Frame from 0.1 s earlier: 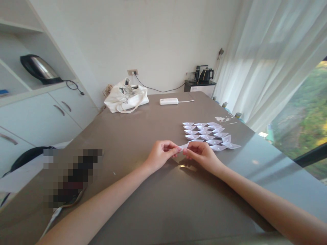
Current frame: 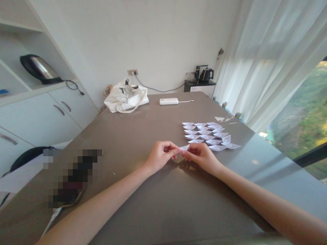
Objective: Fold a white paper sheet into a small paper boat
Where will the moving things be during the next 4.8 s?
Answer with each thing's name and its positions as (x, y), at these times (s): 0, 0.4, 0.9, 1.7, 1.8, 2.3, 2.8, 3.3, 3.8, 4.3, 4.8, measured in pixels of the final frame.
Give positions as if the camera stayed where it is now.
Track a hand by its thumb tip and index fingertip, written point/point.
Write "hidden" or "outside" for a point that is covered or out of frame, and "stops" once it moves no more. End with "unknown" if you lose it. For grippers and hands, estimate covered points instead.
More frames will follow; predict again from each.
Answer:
right hand: (182, 152)/(187, 159) (186, 147)/(191, 154) (182, 152)/(187, 158) (184, 150)/(181, 147) (184, 150)/(181, 147) (184, 150)/(183, 146) (184, 151)/(183, 148) (186, 151)/(183, 151) stops

